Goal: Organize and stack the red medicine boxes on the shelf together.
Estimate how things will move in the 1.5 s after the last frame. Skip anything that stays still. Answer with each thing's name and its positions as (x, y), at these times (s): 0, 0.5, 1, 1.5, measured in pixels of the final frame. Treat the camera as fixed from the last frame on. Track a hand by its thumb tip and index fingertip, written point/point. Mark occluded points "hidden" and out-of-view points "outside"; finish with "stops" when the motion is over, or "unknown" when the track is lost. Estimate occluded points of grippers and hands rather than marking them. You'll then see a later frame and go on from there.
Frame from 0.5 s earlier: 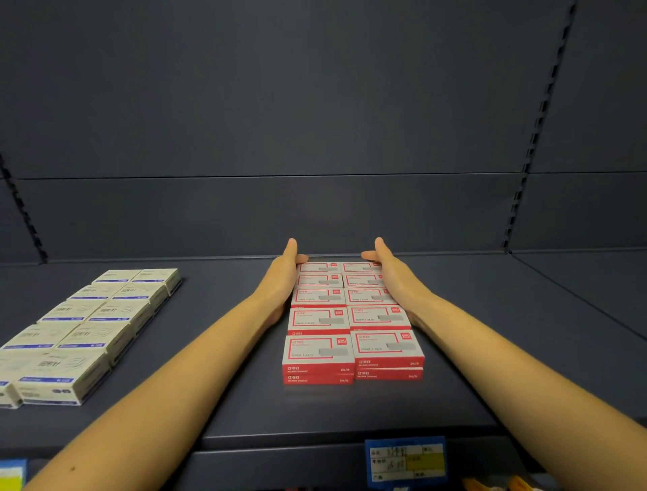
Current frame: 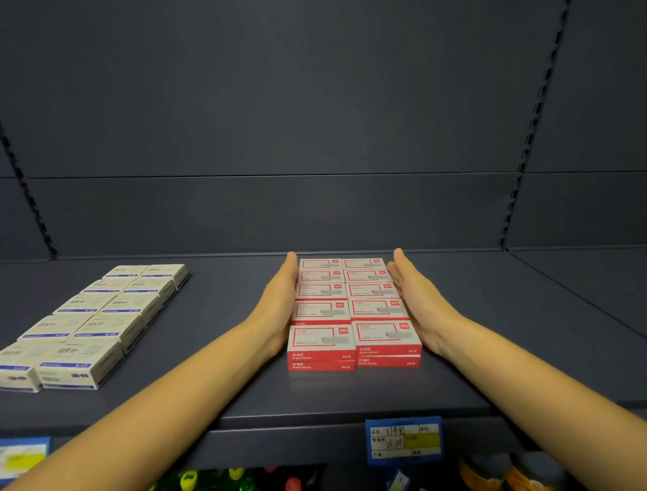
left hand: (299, 256)/(318, 274) (330, 313)/(321, 271) (330, 350)/(305, 270) (329, 348)/(306, 270)
right hand: (392, 255)/(376, 278) (384, 299)/(386, 261) unknown

